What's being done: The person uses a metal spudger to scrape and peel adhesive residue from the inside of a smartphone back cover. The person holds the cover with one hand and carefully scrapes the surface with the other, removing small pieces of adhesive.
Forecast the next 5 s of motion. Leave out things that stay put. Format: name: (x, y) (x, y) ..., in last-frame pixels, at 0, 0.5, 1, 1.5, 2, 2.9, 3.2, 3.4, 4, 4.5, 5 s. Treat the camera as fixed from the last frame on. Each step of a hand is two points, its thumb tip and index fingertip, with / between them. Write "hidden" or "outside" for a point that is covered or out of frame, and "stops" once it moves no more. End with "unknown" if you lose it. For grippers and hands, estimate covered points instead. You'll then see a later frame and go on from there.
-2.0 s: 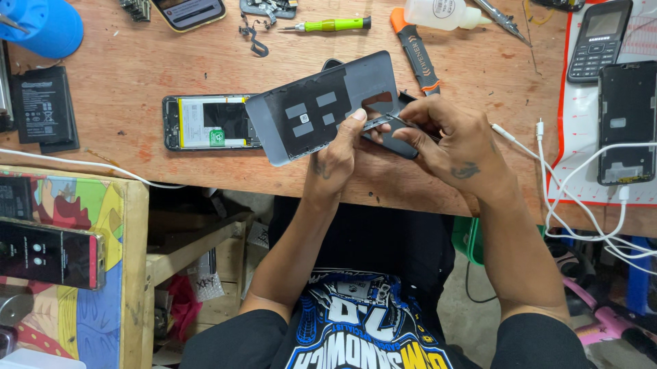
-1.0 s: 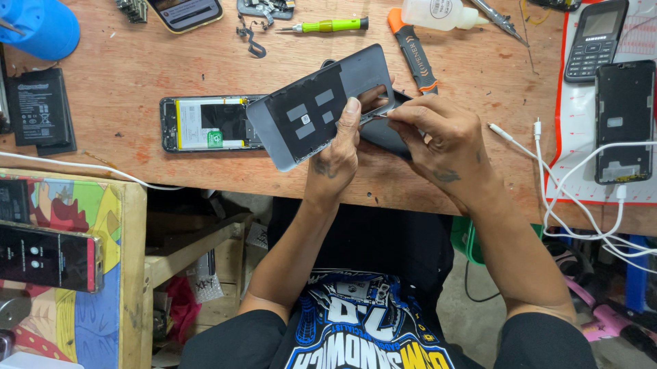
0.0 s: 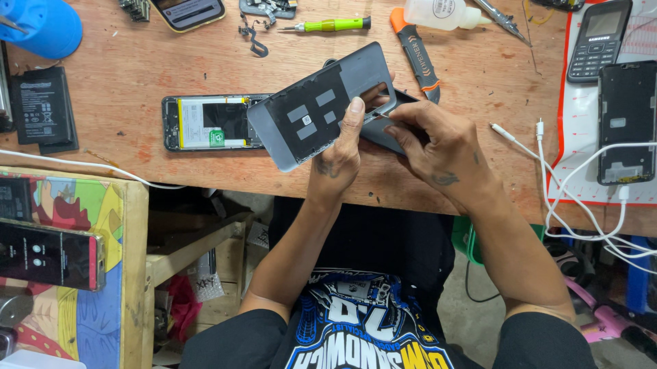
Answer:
gray smartphone back cover: (322, 106) (323, 105) (323, 107) (321, 106) (322, 105) (323, 106) (324, 106) (323, 107) (324, 108) (325, 108) (356, 79)
thin metal spudger: (394, 119) (393, 127) (393, 119) (387, 118) (390, 117) (396, 124) (394, 120) (400, 126) (396, 128) (389, 127) (418, 106)
right hand: (387, 130)/(394, 114) (384, 136)/(396, 121) (393, 125)/(398, 114) (398, 129)/(391, 115) (390, 125)/(394, 116) (387, 130)/(397, 120) (393, 121)/(399, 118) (386, 138)/(402, 123) (384, 141)/(396, 126) (387, 134)/(391, 123) (407, 108)/(415, 101)

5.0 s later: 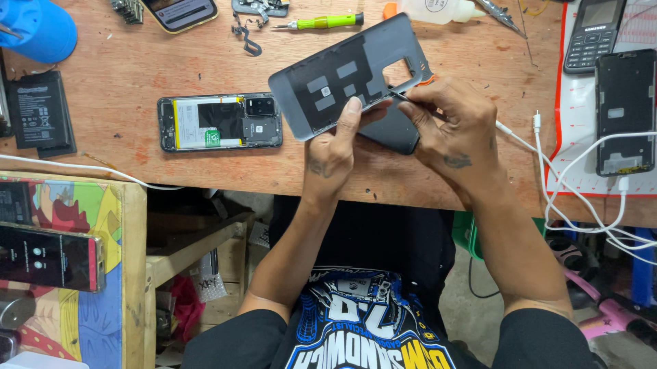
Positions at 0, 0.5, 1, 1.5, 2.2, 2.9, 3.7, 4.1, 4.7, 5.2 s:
thin metal spudger: (413, 103) (407, 110) (402, 111) (398, 107) (395, 108) (406, 102) (391, 106) (392, 112) stops
left hand: (355, 100)/(375, 85) (355, 102)/(373, 99) stops
right hand: (402, 104)/(410, 97) (396, 116)/(407, 109) (399, 112)/(399, 108) (401, 107)/(398, 111) (392, 114)/(394, 116) (400, 104)/(406, 98) (399, 111)/(393, 98) (389, 117)/(390, 109) (390, 113)/(397, 106) (389, 114)/(396, 108)

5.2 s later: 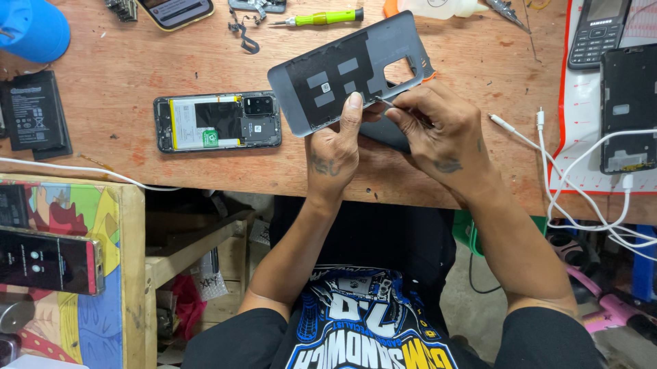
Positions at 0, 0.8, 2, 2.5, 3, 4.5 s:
thin metal spudger: (395, 107) (394, 108) (385, 107) (384, 111) (378, 120) hidden
left hand: (356, 96)/(372, 90) (354, 96)/(369, 91) (353, 93)/(369, 91) (351, 94)/(365, 91) (351, 93)/(357, 86) (355, 106)/(362, 97)
right hand: (388, 110)/(396, 105) (388, 114)/(394, 105) (389, 116)/(386, 102) (387, 112)/(388, 103) (381, 125)/(380, 115) (397, 144)/(398, 133)

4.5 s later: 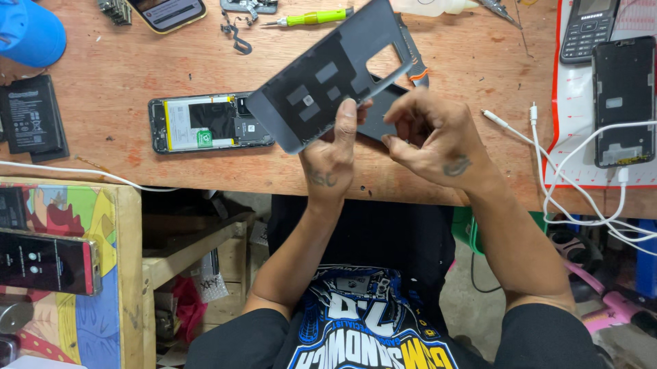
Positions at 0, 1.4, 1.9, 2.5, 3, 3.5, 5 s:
gray smartphone back cover: (331, 78) (361, 93) (400, 138) (379, 111) (351, 99) (355, 100) (358, 104)
thin metal spudger: hidden (439, 118) (460, 106) (437, 93) (414, 81) (396, 88) (401, 97)
left hand: (349, 104)/(355, 95) (387, 144)/(388, 122) (378, 145)/(395, 109) (358, 115)/(387, 109) (348, 109)/(366, 87) (355, 113)/(369, 89) (352, 117)/(371, 97)
right hand: (391, 141)/(392, 130) (409, 76)/(404, 88) (414, 89)/(419, 101) (453, 85)/(447, 103) (428, 87)/(416, 70) (407, 109)/(398, 90) (406, 106)/(405, 94)

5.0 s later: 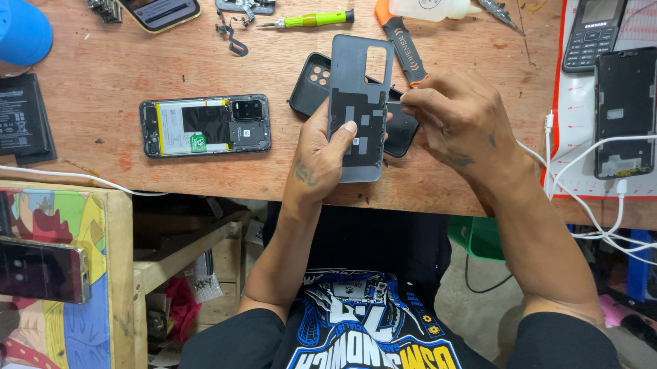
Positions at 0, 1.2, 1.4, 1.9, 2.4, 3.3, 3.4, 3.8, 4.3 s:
thin metal spudger: (403, 103) (409, 106) (404, 108) (400, 108) (401, 109) (397, 111) (400, 112) (395, 113) (395, 114)
right hand: (408, 111)/(407, 100) (406, 120)/(405, 96) (420, 121)/(409, 104) (415, 122)/(409, 105) (405, 120)/(404, 101) (413, 118)/(404, 105) (406, 120)/(403, 104) (412, 122)/(403, 108) (402, 125)/(401, 111)

